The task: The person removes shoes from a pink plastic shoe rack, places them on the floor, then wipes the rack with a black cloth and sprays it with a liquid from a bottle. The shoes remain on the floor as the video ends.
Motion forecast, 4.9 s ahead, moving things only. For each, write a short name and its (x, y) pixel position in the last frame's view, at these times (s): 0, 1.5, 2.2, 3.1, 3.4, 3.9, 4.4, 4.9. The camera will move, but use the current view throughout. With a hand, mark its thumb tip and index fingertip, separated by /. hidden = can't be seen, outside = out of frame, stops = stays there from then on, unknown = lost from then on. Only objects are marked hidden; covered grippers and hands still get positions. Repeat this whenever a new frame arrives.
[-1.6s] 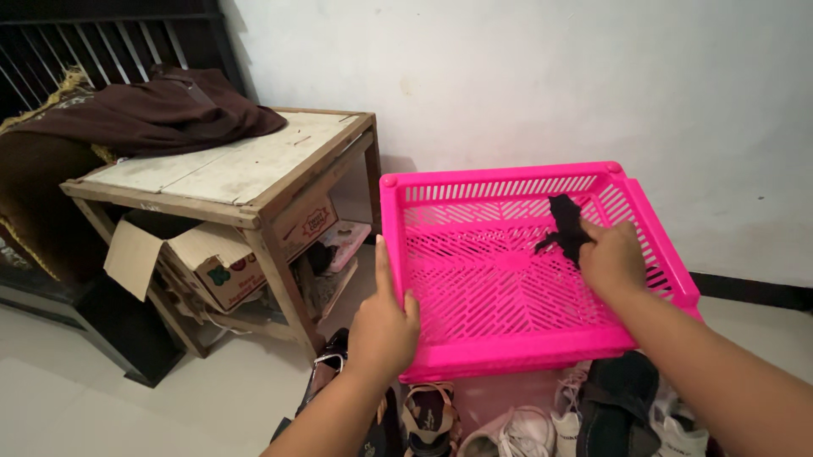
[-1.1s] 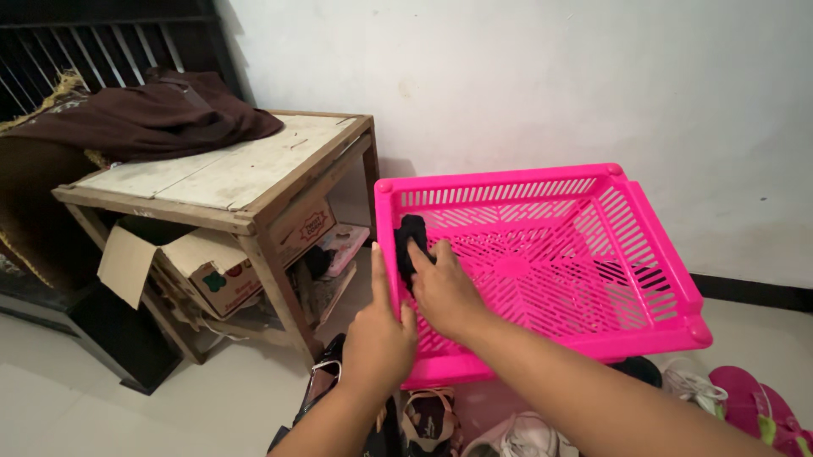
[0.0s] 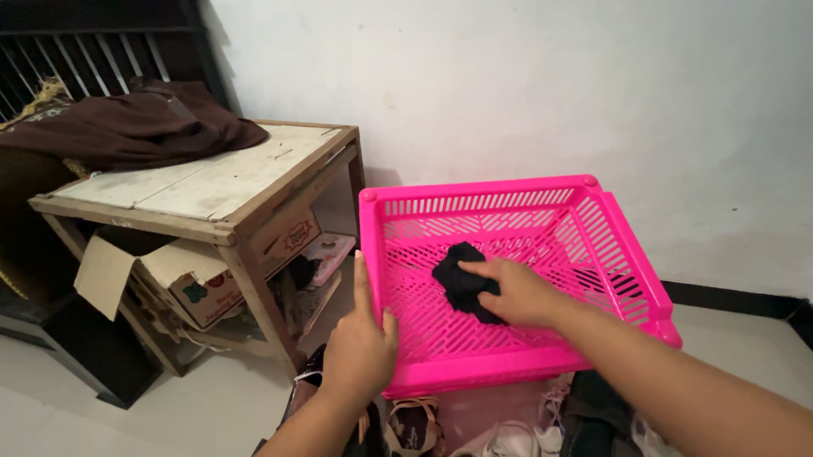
black cloth: (465, 281) (489, 220) (417, 243) (538, 221) (398, 292) (524, 235) (464, 266) (514, 254)
right hand: (482, 298)/(463, 265) (496, 254)/(483, 238) (415, 288)/(407, 259) (529, 255)/(523, 233) (413, 332)/(401, 306) (534, 263)/(519, 241) (464, 303)/(457, 281) (526, 283)/(508, 263)

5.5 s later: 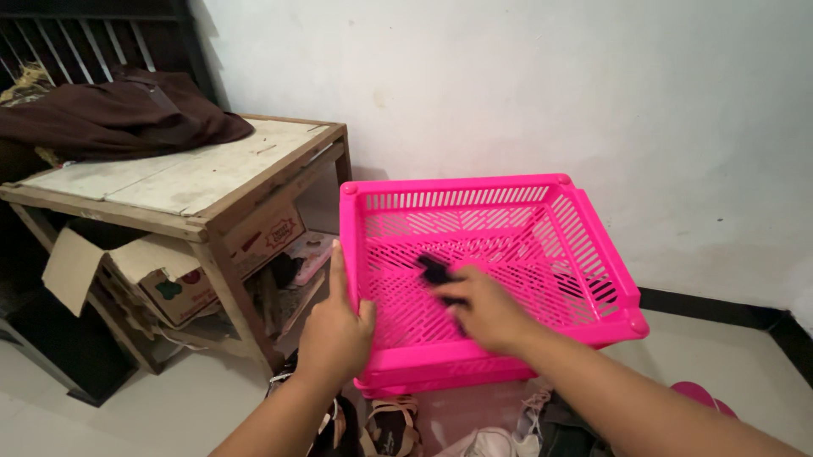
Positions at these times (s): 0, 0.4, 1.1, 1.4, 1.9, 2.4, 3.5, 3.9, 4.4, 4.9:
black cloth: (437, 274) (494, 256) (399, 242) (321, 254) (355, 176) (529, 160) (607, 267) (421, 318) (443, 318) (546, 310)
left hand: (369, 302)/(331, 241) (366, 304)/(330, 243) (369, 305)/(329, 256) (367, 309)/(342, 297) (365, 320)/(327, 250) (366, 316)/(333, 249) (358, 293)/(328, 237) stops
right hand: (457, 311)/(441, 292) (515, 280)/(496, 270) (411, 288)/(389, 266) (365, 282)/(338, 264) (375, 214)/(363, 199) (540, 196)/(529, 172) (620, 323)/(606, 296) (441, 373)/(415, 334) (473, 346)/(446, 331) (571, 317)/(550, 316)

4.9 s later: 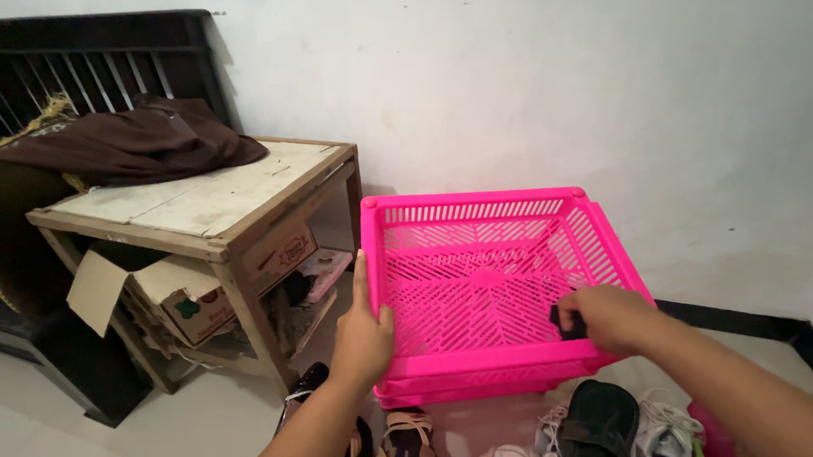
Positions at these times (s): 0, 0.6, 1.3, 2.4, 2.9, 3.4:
black cloth: (567, 321) (411, 340) (542, 260) (558, 233) (402, 254) (555, 230)
right hand: (592, 327)/(571, 327) (435, 352)/(402, 351) (552, 279)/(533, 257) (555, 264)/(551, 234) (423, 294)/(400, 270) (551, 253)/(538, 236)

